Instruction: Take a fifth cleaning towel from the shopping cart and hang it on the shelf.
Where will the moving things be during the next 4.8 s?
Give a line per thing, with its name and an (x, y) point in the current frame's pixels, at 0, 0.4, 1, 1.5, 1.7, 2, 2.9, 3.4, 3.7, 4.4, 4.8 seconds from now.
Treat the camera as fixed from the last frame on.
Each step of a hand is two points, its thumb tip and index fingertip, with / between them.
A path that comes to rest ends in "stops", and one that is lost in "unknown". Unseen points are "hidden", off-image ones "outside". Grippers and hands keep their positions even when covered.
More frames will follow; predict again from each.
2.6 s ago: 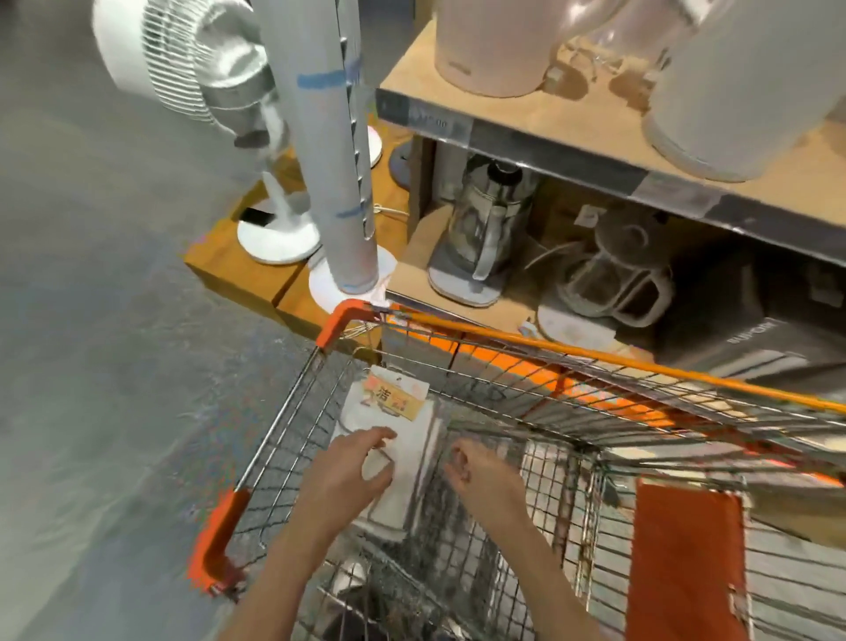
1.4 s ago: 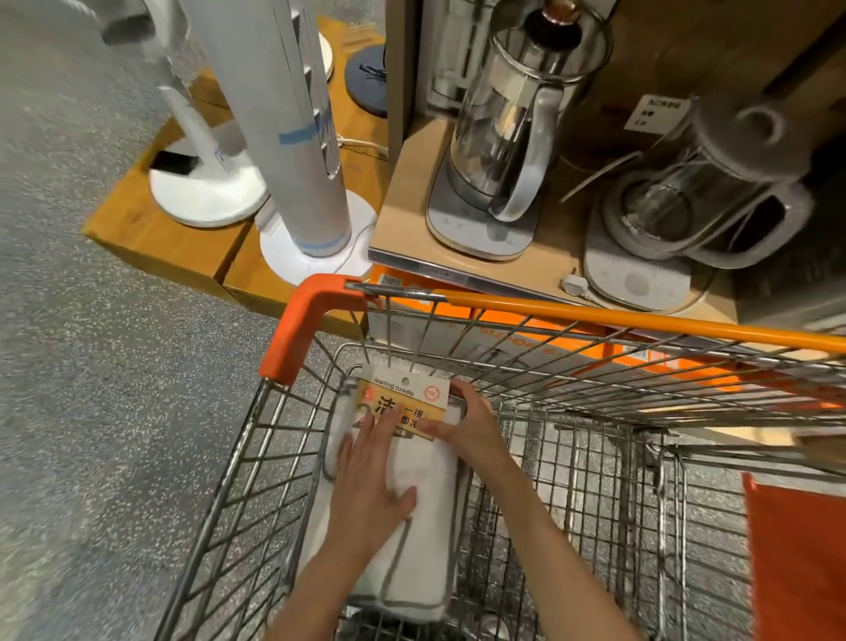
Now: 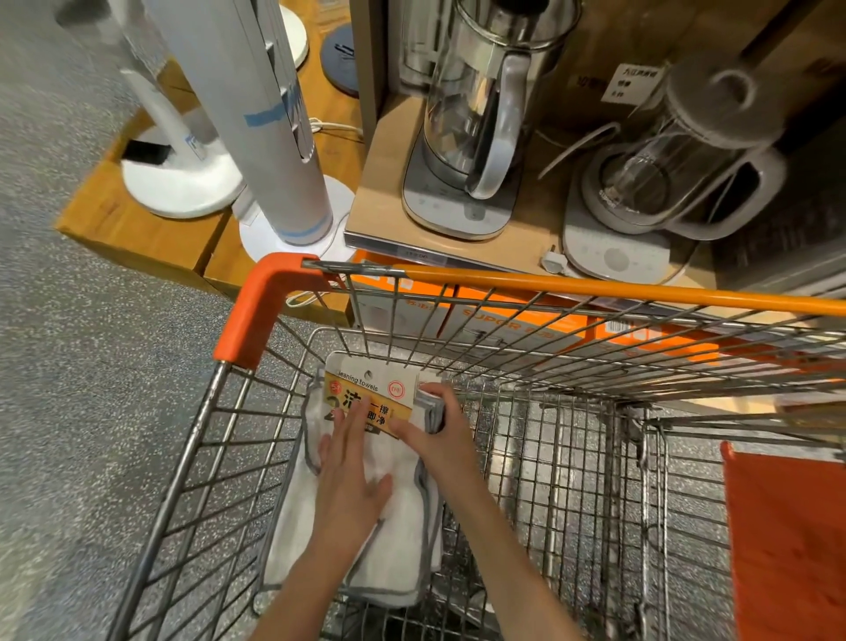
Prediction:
stack of white cleaning towels: (364, 489) (364, 492) (361, 495) (359, 501) (358, 504) (360, 506) (361, 518) (411, 566) outside hidden hidden
left hand: (385, 475)/(362, 393) (386, 475)/(367, 399) (372, 488)/(355, 401) (379, 498)/(350, 411) (381, 504)/(345, 419) (382, 503)/(343, 417) (386, 498)/(343, 418) (435, 549)/(344, 403) (676, 599)/(565, 287) unknown
right hand: (383, 420)/(410, 391) (383, 416)/(412, 383) (382, 430)/(406, 397) (388, 437)/(408, 405) (389, 437)/(409, 404) (388, 439)/(412, 407) (384, 453)/(409, 417) (438, 497)/(470, 455) outside unknown

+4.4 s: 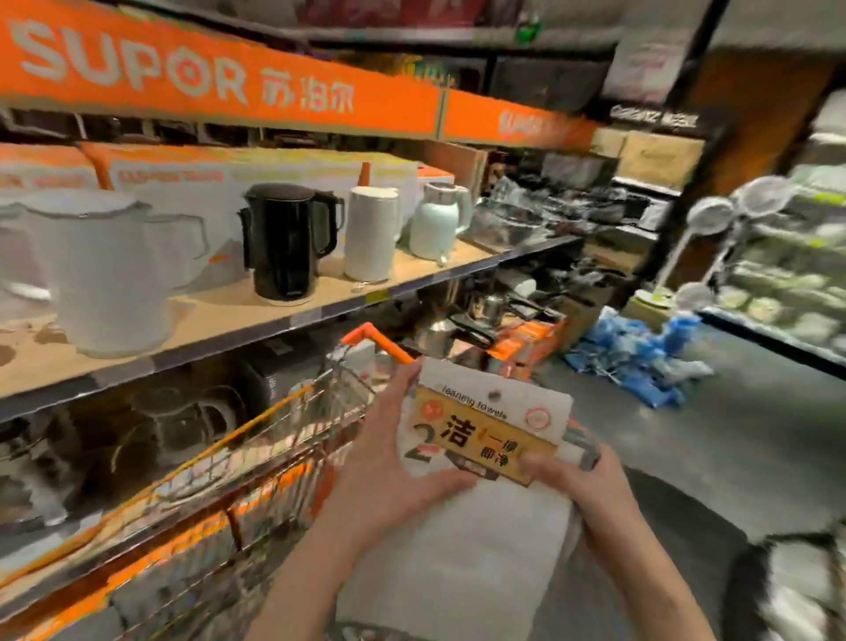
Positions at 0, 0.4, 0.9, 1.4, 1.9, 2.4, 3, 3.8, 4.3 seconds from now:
stack of white cleaning towels: (463, 529) outside hidden hidden hidden hidden hidden hidden hidden
left hand: (487, 480)/(430, 359) outside unknown
right hand: (519, 484)/(515, 427) outside unknown

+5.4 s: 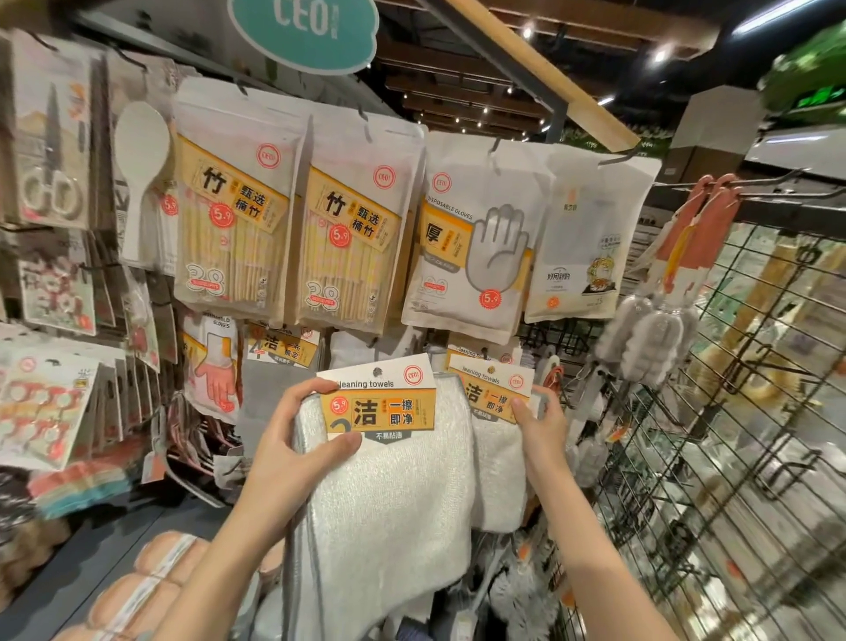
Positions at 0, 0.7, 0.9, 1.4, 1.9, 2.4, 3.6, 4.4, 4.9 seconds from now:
stack of white cleaning towels: (386, 502) (426, 483) (433, 480) (446, 470) (461, 496) (456, 518) (386, 532) (356, 486) (374, 482)
white cleaning towel with yellow label: (492, 443) (497, 373) (496, 369) hidden hidden hidden hidden hidden hidden
white cleaning towel with yellow label: hidden hidden hidden hidden hidden (472, 506) (483, 492) (474, 451) (488, 441)
left hand: (368, 441)/(340, 388) (403, 437)/(384, 384) (411, 437)/(393, 382) (427, 424)/(409, 372) (438, 429)/(419, 358) (445, 437)/(437, 393) (413, 439)/(399, 417) (349, 414)/(340, 400) (354, 403)/(344, 387)
right hand: (512, 401)/(520, 390) (503, 377)/(530, 374) (501, 381)/(531, 377) (520, 353)/(509, 348) (485, 413)/(499, 349) (502, 415)/(525, 370) (526, 409)/(544, 370) (512, 396)/(526, 368) (511, 390)/(524, 365)

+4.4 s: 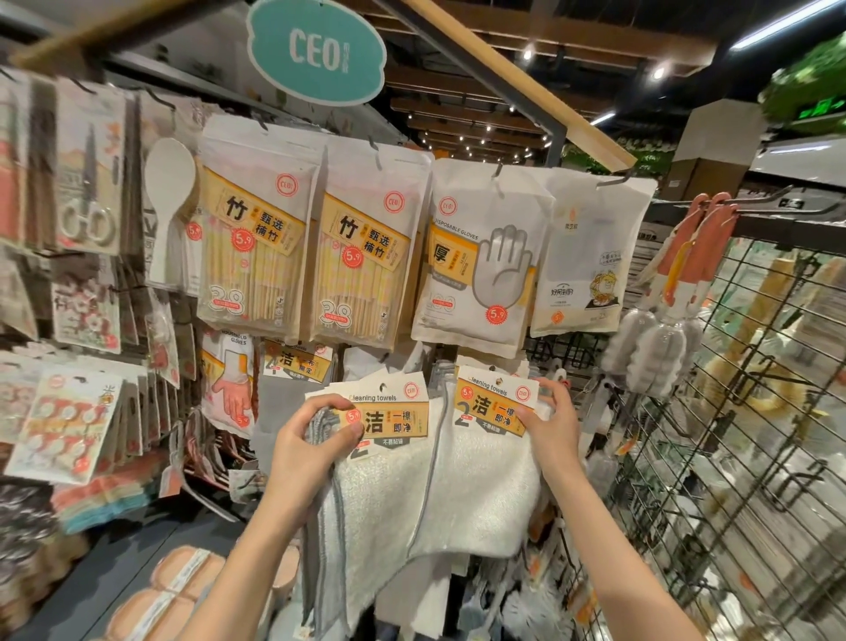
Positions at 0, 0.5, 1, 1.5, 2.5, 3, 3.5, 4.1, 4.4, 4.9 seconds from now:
stack of white cleaning towels: (370, 496) (387, 492) (394, 476) (400, 482) (436, 517) (385, 550) (386, 543) (367, 488) (381, 485) (403, 485)
white cleaning towel with yellow label: (482, 463) (496, 453) (493, 442) (494, 428) (494, 375) (494, 375) (494, 375) (494, 375) hidden hidden
white cleaning towel with yellow label: hidden hidden hidden hidden (446, 512) (467, 525) (475, 513) (478, 480) (491, 470) (497, 452)
left hand: (362, 426)/(353, 413) (367, 416)/(357, 400) (376, 414)/(366, 397) (380, 416)/(371, 401) (408, 437)/(386, 381) (422, 451)/(410, 427) (423, 445)/(413, 421) (365, 413)/(360, 396) (366, 408)/(359, 389) (386, 411)/(378, 397)
right hand: (518, 408)/(532, 381) (518, 403)/(530, 377) (517, 394)/(529, 373) (508, 391)/(515, 381) (468, 424)/(484, 389) (485, 435)/(503, 404) (508, 428)/(515, 412) (511, 414)/(523, 398) (513, 409)/(522, 393) (510, 395)/(530, 390)

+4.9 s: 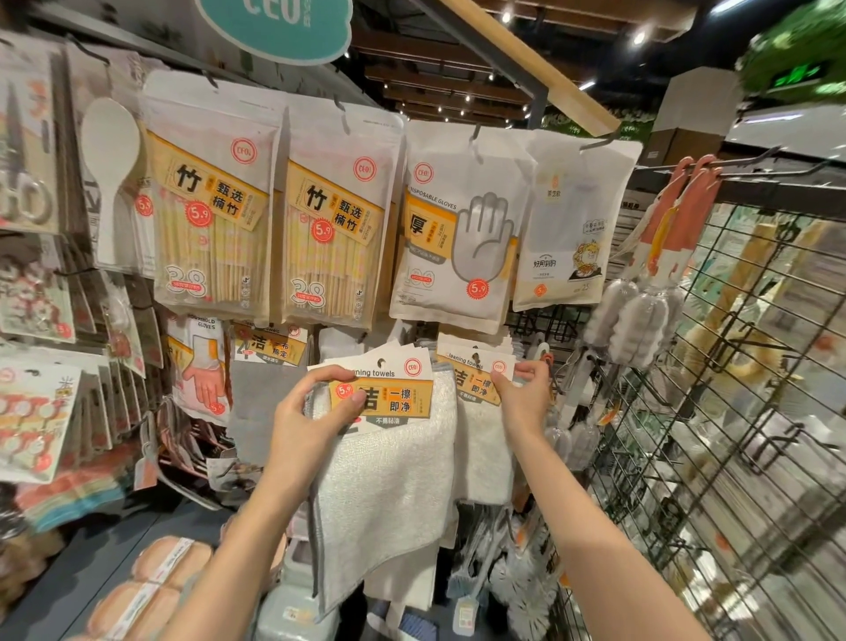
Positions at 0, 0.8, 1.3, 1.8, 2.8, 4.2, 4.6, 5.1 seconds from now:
stack of white cleaning towels: (383, 469) (408, 475) (420, 495) (420, 523) (376, 543) (363, 500) (373, 499) (386, 499)
white cleaning towel with yellow label: (481, 430) (488, 403) (479, 363) (479, 363) (479, 363) (479, 363) hidden hidden
white cleaning towel with yellow label: hidden hidden hidden (436, 554) (466, 546) (462, 445) (471, 416) (475, 416)
left hand: (364, 394)/(354, 380) (383, 399)/(381, 378) (400, 413)/(396, 380) (405, 434)/(389, 396) (409, 447)/(389, 416) (351, 426)/(336, 398) (352, 436)/(339, 408) (366, 436)/(353, 409)
right hand: (494, 372)/(513, 366) (486, 376)/(492, 362) (487, 373)/(474, 364) (458, 444)/(483, 414) (507, 430)/(530, 413) (493, 382)/(509, 364) (493, 368)/(511, 350) (492, 366)/(500, 354)

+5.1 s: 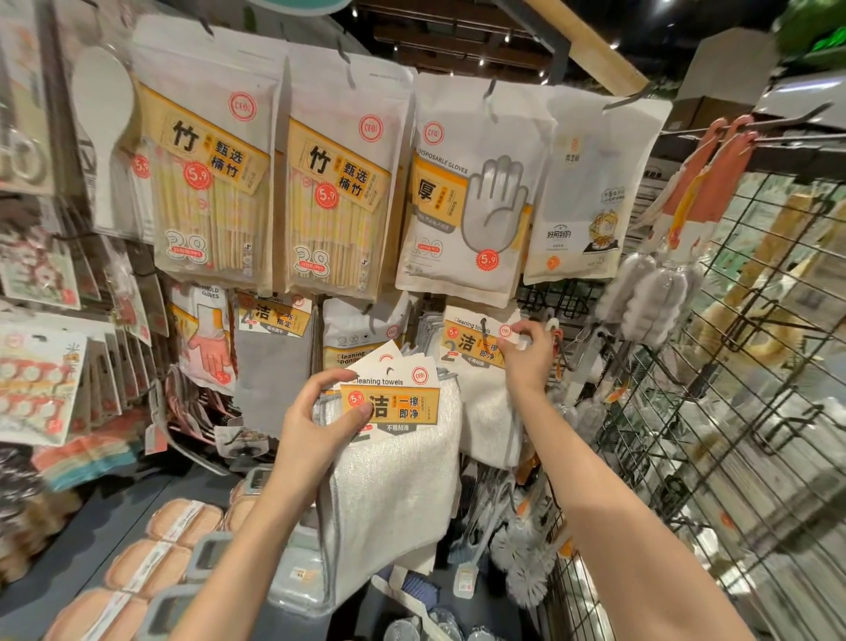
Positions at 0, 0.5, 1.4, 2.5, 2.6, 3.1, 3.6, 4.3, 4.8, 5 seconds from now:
stack of white cleaning towels: (390, 469) (402, 480) (415, 507) (359, 504) (357, 499) (355, 478) (352, 460) (368, 454) (391, 468) (407, 477)
white cleaning towel with yellow label: (482, 390) (487, 386) (489, 366) (489, 366) (489, 366) (489, 366) hidden hidden hidden hidden
white cleaning towel with yellow label: hidden hidden (430, 538) (435, 516) (435, 508) (456, 449) (461, 415) (473, 386) (488, 388) (486, 363)
left hand: (370, 407)/(358, 379) (386, 412)/(371, 372) (410, 434)/(387, 394) (406, 424)/(382, 403) (393, 415)/(371, 399) (364, 410)/(347, 387) (336, 402)/(319, 380) (345, 402)/(332, 372) (371, 404)/(348, 360) (387, 410)/(367, 368)
right hand: (500, 341)/(509, 328) (501, 363)/(505, 343) (461, 432)/(497, 393) (480, 415)/(515, 383) (485, 411)/(521, 381) (500, 373)/(528, 348) (501, 355)/(520, 337) (499, 341)/(515, 328) (501, 353)/(513, 336) (482, 373)/(488, 350)

